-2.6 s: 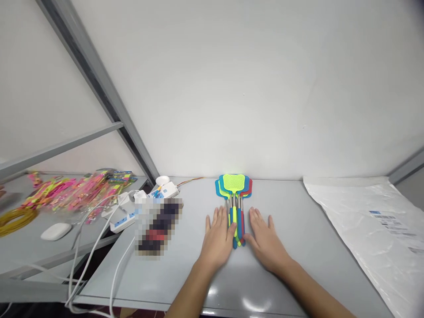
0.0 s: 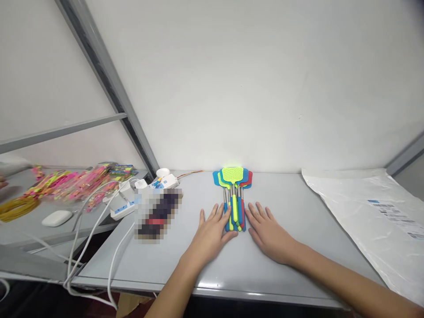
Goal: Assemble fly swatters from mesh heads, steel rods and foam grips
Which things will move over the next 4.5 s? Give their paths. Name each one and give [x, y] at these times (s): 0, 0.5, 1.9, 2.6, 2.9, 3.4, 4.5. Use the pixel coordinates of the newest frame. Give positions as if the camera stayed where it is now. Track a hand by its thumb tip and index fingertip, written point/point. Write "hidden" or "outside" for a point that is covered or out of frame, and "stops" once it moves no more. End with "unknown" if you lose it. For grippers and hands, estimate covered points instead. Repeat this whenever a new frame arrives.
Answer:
neon yellow mesh head: [233, 174] [233, 174] [233, 174] [232, 174] [230, 175] [230, 159] [298, 162]
steel rod: [234, 190] [234, 190] hidden [233, 192] [232, 192] [231, 185] [287, 189]
neon yellow foam grip: [235, 208] [235, 208] [235, 208] [235, 212] [235, 213] [232, 209] [280, 214]
left hand: [237, 233]/[233, 207] [228, 210]/[225, 191] [230, 186]/[229, 179] [231, 189]/[226, 196] [233, 194]/[229, 200] [231, 186]/[228, 192] [259, 181]/[252, 186]
right hand: [251, 229]/[244, 209] [253, 220]/[246, 206] [253, 201]/[249, 200] [252, 203]/[249, 204] [253, 202]/[249, 204] [254, 199]/[249, 199] [283, 177]/[283, 186]

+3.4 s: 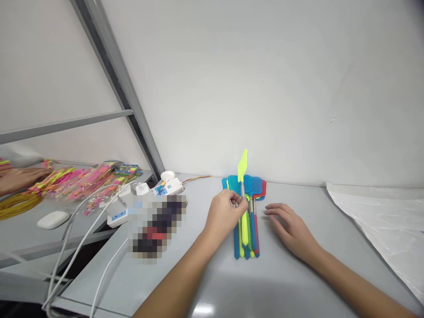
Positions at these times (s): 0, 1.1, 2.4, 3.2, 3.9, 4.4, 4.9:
neon yellow mesh head: [242, 165] [328, 176] [318, 179] [312, 179] [301, 182] [296, 174] [264, 195]
steel rod: [243, 196] [316, 211] [309, 216] [305, 218] [301, 222] [303, 223] [294, 225]
neon yellow foam grip: [244, 229] [308, 244] [303, 250] [303, 254] [304, 263] [319, 274] [342, 273]
left hand: [244, 199]/[241, 206] [281, 196]/[271, 202] [272, 176]/[268, 179] [274, 177]/[270, 179] [281, 181]/[273, 191] [319, 193]/[289, 162] [264, 181]/[253, 192]
right hand: [272, 218]/[265, 216] [311, 195]/[311, 205] [306, 198]/[306, 209] [302, 200]/[303, 211] [294, 204]/[296, 215] [294, 205]/[298, 220] [286, 216]/[295, 233]

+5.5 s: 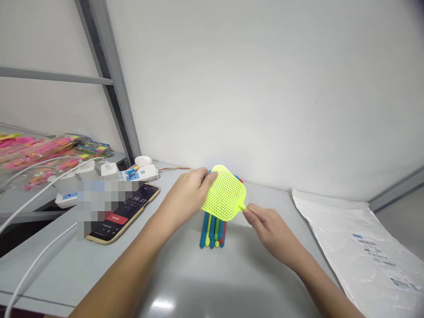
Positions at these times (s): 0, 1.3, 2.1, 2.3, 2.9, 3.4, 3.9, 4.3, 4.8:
neon yellow mesh head: [224, 193] [169, 206] [173, 207] [181, 212] [194, 229] [163, 213] [154, 210] [153, 209] [161, 209]
steel rod: [254, 216] [220, 209] [229, 217] [233, 217] [240, 228] [255, 218] [244, 225] [242, 227] [246, 220]
neon yellow foam grip: hidden [240, 216] [264, 227] [265, 219] [290, 246] [315, 238] [282, 235] [275, 238] [283, 234]
left hand: [217, 173]/[208, 190] [191, 220]/[206, 211] [196, 222]/[211, 207] [199, 236]/[203, 221] [204, 249]/[204, 233] [188, 229]/[195, 219] [178, 221]/[189, 213] [179, 221]/[187, 213] [222, 219]/[221, 209]
right hand: [246, 212]/[257, 227] [206, 211]/[216, 222] [218, 219]/[222, 229] [222, 218]/[222, 229] [230, 229]/[230, 242] [256, 219]/[253, 225] [242, 227]/[243, 229] [235, 232]/[237, 230] [240, 222]/[241, 224]

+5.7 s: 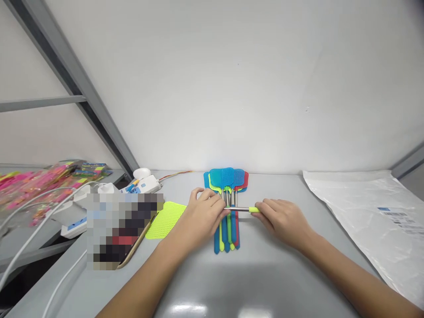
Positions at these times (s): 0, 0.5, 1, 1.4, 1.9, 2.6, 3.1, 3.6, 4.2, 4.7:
steel rod: [237, 208] [241, 221] [245, 222] [243, 178] [247, 197] [265, 182] [250, 191] [254, 197] [253, 194] [252, 206]
neon yellow foam grip: [256, 209] [253, 218] [258, 218] [279, 181] [259, 196] [259, 196] [259, 196] [259, 196] [260, 218] [260, 224]
left hand: [227, 209]/[224, 212] [237, 223]/[236, 230] [246, 225]/[240, 243] [225, 194]/[225, 211] [236, 209]/[234, 215] [230, 209]/[232, 191] [260, 236]/[249, 226] [232, 228]/[233, 227] [248, 233]/[244, 230] [276, 267]/[267, 236]
right hand: [255, 213]/[262, 215] [252, 221]/[261, 220] [264, 213]/[265, 214] [282, 184]/[277, 182] [262, 202]/[260, 196] [271, 193]/[270, 196] [264, 199]/[262, 200] [265, 203]/[267, 207] [263, 201]/[263, 209] [263, 207]/[261, 210]

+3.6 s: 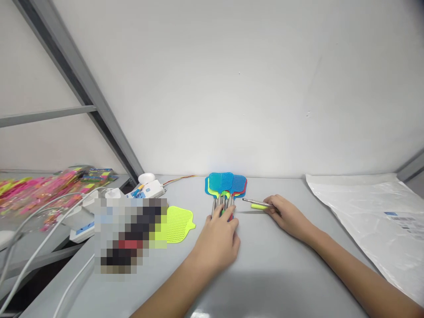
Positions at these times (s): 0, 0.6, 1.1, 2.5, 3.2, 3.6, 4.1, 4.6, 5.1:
steel rod: [257, 202] [255, 200] [253, 211] [254, 218] stops
neon yellow foam grip: [260, 207] [263, 224] [263, 229] [258, 222] stops
blue mesh head: [221, 181] [221, 181] [221, 181] [221, 181] [217, 182] [213, 165] [252, 174] [228, 259] [207, 313]
steel rod with blue foam grip: hidden hidden hidden hidden [215, 231] [214, 224] [292, 275] [328, 243] [356, 292]
left hand: [236, 234]/[237, 233] [252, 238]/[248, 235] [281, 273]/[271, 241] [235, 207]/[226, 208] [219, 203]/[215, 208] [216, 194]/[213, 202] [275, 239]/[267, 251] [276, 251]/[274, 278] outside/[237, 285]
right hand: [269, 208]/[270, 212] [266, 206]/[266, 214] [266, 212]/[265, 215] [267, 222]/[260, 211] [265, 221]/[260, 212] [265, 219]/[260, 211] [271, 212]/[263, 225] [265, 224]/[264, 241] [273, 260]/[257, 267]

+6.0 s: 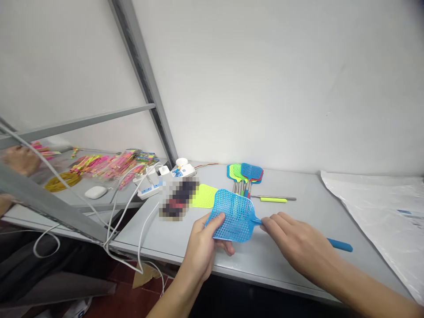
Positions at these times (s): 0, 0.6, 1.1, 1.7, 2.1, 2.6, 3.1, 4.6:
blue mesh head: [232, 216] [224, 207] [215, 214] [202, 210] [206, 214] [204, 207] [202, 195] [205, 196]
steel rod with blue foam grip: [328, 241] [289, 232] [299, 233] [307, 234] [294, 220] [294, 220] [294, 220] [287, 213]
left hand: [225, 212]/[231, 221] [246, 208]/[261, 203] [236, 214]/[247, 214] [218, 210]/[231, 211] [218, 211]/[235, 209] [203, 207]/[215, 203] [198, 212]/[201, 205] [218, 210]/[222, 198]
right hand: [273, 231]/[266, 235] [265, 225]/[265, 237] [256, 236]/[256, 246] [271, 223]/[270, 218] [241, 223]/[239, 215] [223, 205]/[226, 208] [220, 190]/[224, 196] [286, 219]/[285, 213]

